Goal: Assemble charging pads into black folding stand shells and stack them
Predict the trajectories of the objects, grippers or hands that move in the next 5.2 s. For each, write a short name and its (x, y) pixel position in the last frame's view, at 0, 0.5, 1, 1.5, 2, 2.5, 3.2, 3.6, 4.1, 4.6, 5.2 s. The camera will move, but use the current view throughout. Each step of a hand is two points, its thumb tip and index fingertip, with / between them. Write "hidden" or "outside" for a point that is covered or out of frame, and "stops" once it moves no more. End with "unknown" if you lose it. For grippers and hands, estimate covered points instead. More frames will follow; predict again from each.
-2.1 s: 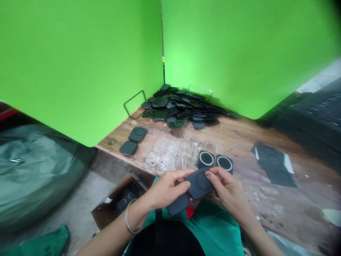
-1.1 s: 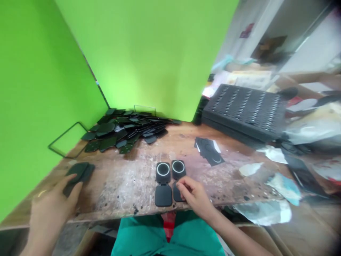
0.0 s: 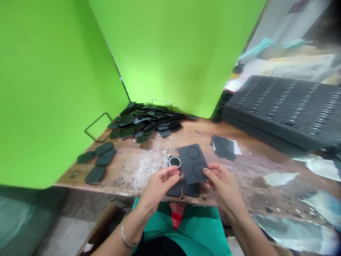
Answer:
black folding stand with magnet ring: (174, 176) (174, 176) (174, 176) (174, 176) (174, 176) (174, 176) (163, 171) (163, 189) (166, 194) stops
white pad backing sheet: (193, 164) (172, 175) (163, 180) (137, 164) stops
dark gray adhesive charging pad cover: (190, 154) (170, 165) (170, 166) (167, 160) (162, 174) (179, 179) (199, 167) (180, 176) (174, 183) stops
dark gray adhesive charging pad cover: (196, 173) (170, 188) (161, 191) (146, 178) (134, 168) stops
left hand: (181, 176)/(179, 168) (168, 179)/(167, 177) (154, 182)/(155, 178) (133, 170)/(140, 170) (153, 174)/(155, 173) (171, 179)/(173, 177) (165, 176)/(157, 153) (167, 186)/(169, 175) (167, 193)/(172, 183) stops
right hand: (203, 168)/(209, 168) (174, 176)/(167, 174) (176, 161)/(176, 166) (178, 167)/(175, 166) (173, 185)/(165, 183) (187, 176)/(186, 176) (206, 168)/(205, 169) (188, 173)/(190, 177) (179, 179)/(181, 180) (180, 179)/(181, 181) (179, 179)/(185, 185)

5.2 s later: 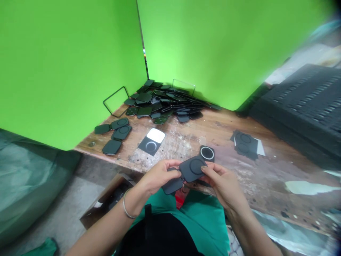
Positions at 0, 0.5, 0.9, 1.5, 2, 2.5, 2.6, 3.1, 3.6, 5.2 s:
black folding stand with magnet ring: (182, 177) (182, 176) (182, 177) (182, 176) (183, 178) (183, 180) (181, 182) (122, 138) (111, 135) (111, 135)
white pad backing sheet: (152, 142) (152, 142) (152, 142) (152, 142) (152, 142) (152, 142) (152, 142) (152, 142) (152, 142) (188, 156)
dark gray adhesive charging pad cover: (192, 169) (193, 168) (192, 169) (192, 168) (193, 169) (195, 171) (192, 173) (127, 130) (119, 126) (119, 126)
dark gray adhesive charging pad cover: (149, 146) (149, 146) (149, 146) (149, 146) (149, 146) (149, 146) (149, 146) (149, 146) (149, 146) (212, 178)
left hand: (184, 176)/(190, 166) (185, 176)/(189, 166) (185, 173)/(188, 166) (184, 170)/(188, 165) (185, 173)/(189, 166) (185, 173)/(189, 167) (185, 174)/(190, 168) (120, 136)/(120, 130) (142, 142)/(135, 138) (179, 151)/(176, 159)
right hand: (201, 165)/(204, 173) (200, 166)/(202, 170) (200, 166)/(202, 173) (202, 167)/(201, 173) (202, 168)/(204, 177) (193, 169)/(199, 167) (194, 162)/(196, 171) (196, 162)/(194, 172) (186, 167)/(188, 178) (238, 184)/(237, 185)

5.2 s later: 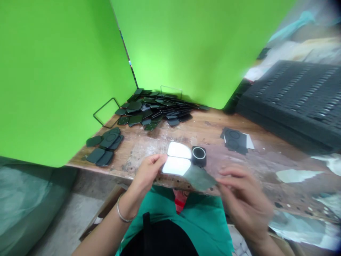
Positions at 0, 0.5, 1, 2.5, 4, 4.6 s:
black folding stand with magnet ring: (199, 161) (199, 161) (199, 161) (200, 160) (183, 189) (183, 189)
white pad backing sheet: (177, 159) (234, 219) outside hidden hidden hidden
dark gray adhesive charging pad cover: (200, 178) (236, 156) (295, 224) (230, 159) (194, 183) (194, 183)
left hand: (168, 155)/(167, 164) (229, 210)/(231, 211) (223, 194)/(225, 185) (206, 174)/(201, 156) (184, 188)/(194, 182) (184, 188)/(194, 184)
right hand: (222, 181)/(220, 182) (243, 203)/(255, 169) (324, 252)/(305, 233) (243, 167)/(240, 171) (203, 178)/(207, 180) (202, 178)/(208, 182)

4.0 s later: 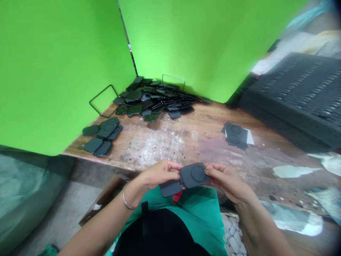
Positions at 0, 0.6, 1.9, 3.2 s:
right hand: (204, 170)/(206, 173) (203, 171)/(208, 174) (201, 168)/(206, 177) (195, 173)/(197, 166)

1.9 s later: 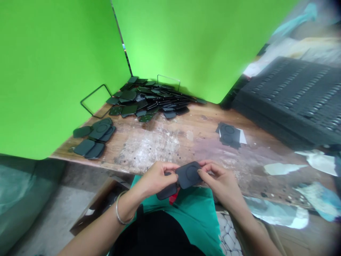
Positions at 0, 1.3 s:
right hand: (196, 169)/(201, 178) (190, 174)/(192, 166)

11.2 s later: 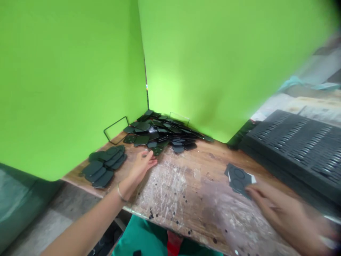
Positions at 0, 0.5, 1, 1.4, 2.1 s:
black folding stand shell: (158, 149) (153, 174) (162, 185) (168, 191) (169, 194)
black folding stand shell: (184, 148) (178, 147) (191, 158) (185, 200) (184, 202)
left hand: (154, 151)/(152, 153) (149, 179)/(149, 174) (161, 210)/(167, 200) (165, 206)/(170, 192) (175, 203)/(176, 182)
right hand: (237, 191)/(234, 193) (178, 148)/(179, 147) (194, 164)/(188, 158) (197, 226)/(185, 210) (175, 218)/(180, 180)

